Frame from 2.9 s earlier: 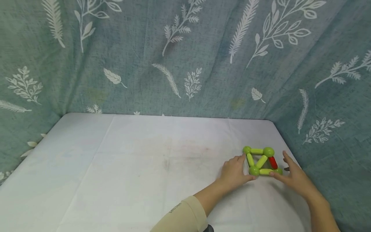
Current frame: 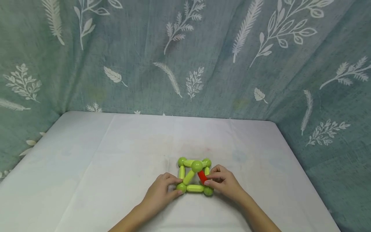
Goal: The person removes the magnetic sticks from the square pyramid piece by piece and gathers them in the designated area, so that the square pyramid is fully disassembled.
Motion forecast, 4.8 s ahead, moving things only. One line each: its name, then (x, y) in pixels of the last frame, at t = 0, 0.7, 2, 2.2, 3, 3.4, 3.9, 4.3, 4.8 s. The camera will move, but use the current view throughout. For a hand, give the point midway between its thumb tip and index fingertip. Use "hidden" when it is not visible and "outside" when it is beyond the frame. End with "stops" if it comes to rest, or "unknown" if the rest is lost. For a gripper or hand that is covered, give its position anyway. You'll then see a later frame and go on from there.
green magnetic pyramid frame with square base: (195, 177) (184, 187) (187, 192) (187, 192) (192, 193) (189, 192) (188, 179) stops
green magnetic ball: (197, 166) (185, 176) (187, 178) (187, 178) (184, 173) (188, 171) (195, 164) (195, 166) (173, 148)
red magnetic stick: (203, 178) (192, 186) (195, 193) (194, 194) (199, 197) (195, 196) (181, 182) stops
lime green magnetic stick: (189, 177) (176, 190) (178, 191) (178, 190) (184, 191) (183, 189) (186, 165) stops
lime green magnetic stick: (203, 164) (192, 172) (195, 177) (195, 177) (197, 178) stops
left hand: (176, 186) (180, 175) (183, 179) (182, 179) (179, 173) (184, 170) (191, 165) (190, 167) (168, 149)
right hand: (198, 180) (185, 190) (188, 179) (188, 179) (192, 179) (193, 181) (196, 174) (192, 166) (193, 165)

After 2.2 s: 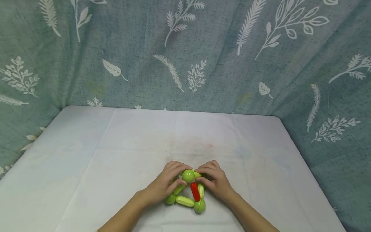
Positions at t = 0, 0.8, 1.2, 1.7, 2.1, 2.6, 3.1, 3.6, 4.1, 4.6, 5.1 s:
green magnetic pyramid frame with square base: (188, 189) (193, 191) (191, 190) (189, 177) stops
green magnetic ball: (188, 176) (185, 171) (189, 169) (197, 162) (197, 164) (174, 145) (158, 131) (159, 124) stops
red magnetic stick: (195, 191) (200, 195) (196, 194) (182, 179) stops
lime green magnetic stick: (179, 188) (185, 189) (184, 186) (187, 163) stops
left hand: (183, 177) (180, 171) (185, 168) (193, 162) (191, 164) (169, 146) (155, 130) (154, 122) (161, 133) (178, 175) (179, 180)
right hand: (189, 176) (193, 176) (194, 178) (198, 171) (193, 163) (195, 162) stops

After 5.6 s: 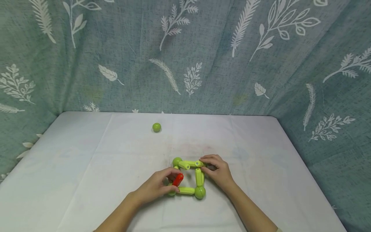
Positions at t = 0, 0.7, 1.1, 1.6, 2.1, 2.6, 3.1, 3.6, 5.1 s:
red magnetic stick: (177, 180) (177, 180) (169, 163) (165, 155) (156, 147) (155, 140) stops
lime green magnetic stick: (184, 165) (184, 164) (184, 166) (184, 166) (183, 166) (183, 166) (183, 166) (184, 166) (157, 151)
left hand: (175, 183) (173, 182) (165, 165) (162, 155) (153, 149) (151, 141) (151, 141) (168, 158) (154, 151)

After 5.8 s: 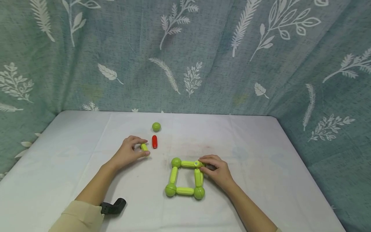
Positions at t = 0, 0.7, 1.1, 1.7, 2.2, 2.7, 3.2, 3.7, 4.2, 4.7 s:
green magnetic pyramid frame with square base: (187, 178) (186, 178) (187, 178) (187, 178) (183, 180) (178, 186) (178, 179) (182, 177) (186, 180) (187, 180)
lime green magnetic stick: (198, 164) (197, 163) (198, 164) (197, 164) (193, 165) (187, 170) (183, 159) (180, 159) (181, 161) (174, 152)
lime green magnetic stick: (198, 178) (197, 178) (198, 177) (198, 178) (194, 178) (190, 182) (188, 172) (190, 166) (192, 168) (197, 166)
left hand: (142, 147) (144, 142) (149, 141) (150, 139) (166, 151) (182, 169) (179, 161) (176, 160) (177, 163) (171, 151)
right hand: (192, 165) (192, 164) (192, 165) (193, 164) (193, 165) (187, 176) (188, 176) (191, 170) (188, 172) (191, 169)

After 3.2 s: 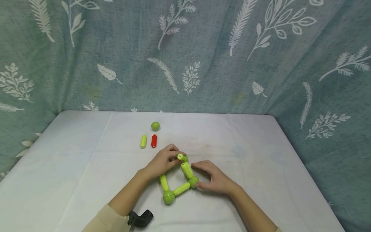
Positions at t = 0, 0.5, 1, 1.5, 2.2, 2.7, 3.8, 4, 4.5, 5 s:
green magnetic pyramid frame with square base: (176, 177) (181, 175) (184, 178) (186, 178) (185, 178) (185, 178) (181, 179) (181, 178) (181, 178) (181, 174)
lime green magnetic stick: (181, 157) (178, 157) (179, 158) (172, 150) (135, 142) (131, 141) (134, 140) stops
lime green magnetic stick: (187, 170) (189, 164) (190, 166) (195, 165) (196, 163) (196, 163) (192, 163) (191, 162) (190, 162) (187, 155)
left hand: (178, 159) (175, 159) (175, 161) (170, 150) (132, 141) (129, 140) (142, 141) (156, 148) (182, 159) (181, 156)
right hand: (186, 174) (189, 169) (187, 170) (189, 167) (191, 168) (191, 168) (191, 167) (190, 166) (190, 166) (187, 167)

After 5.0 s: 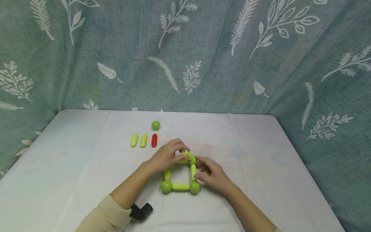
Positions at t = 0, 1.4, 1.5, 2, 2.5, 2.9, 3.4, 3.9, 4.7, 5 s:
lime green magnetic stick: (188, 155) (183, 152) (182, 151) (173, 148) (148, 144) (127, 140) (123, 139) stops
left hand: (181, 156) (181, 156) (181, 154) (171, 150) (146, 144) (125, 140) (121, 139) (120, 138) (131, 148) (149, 158)

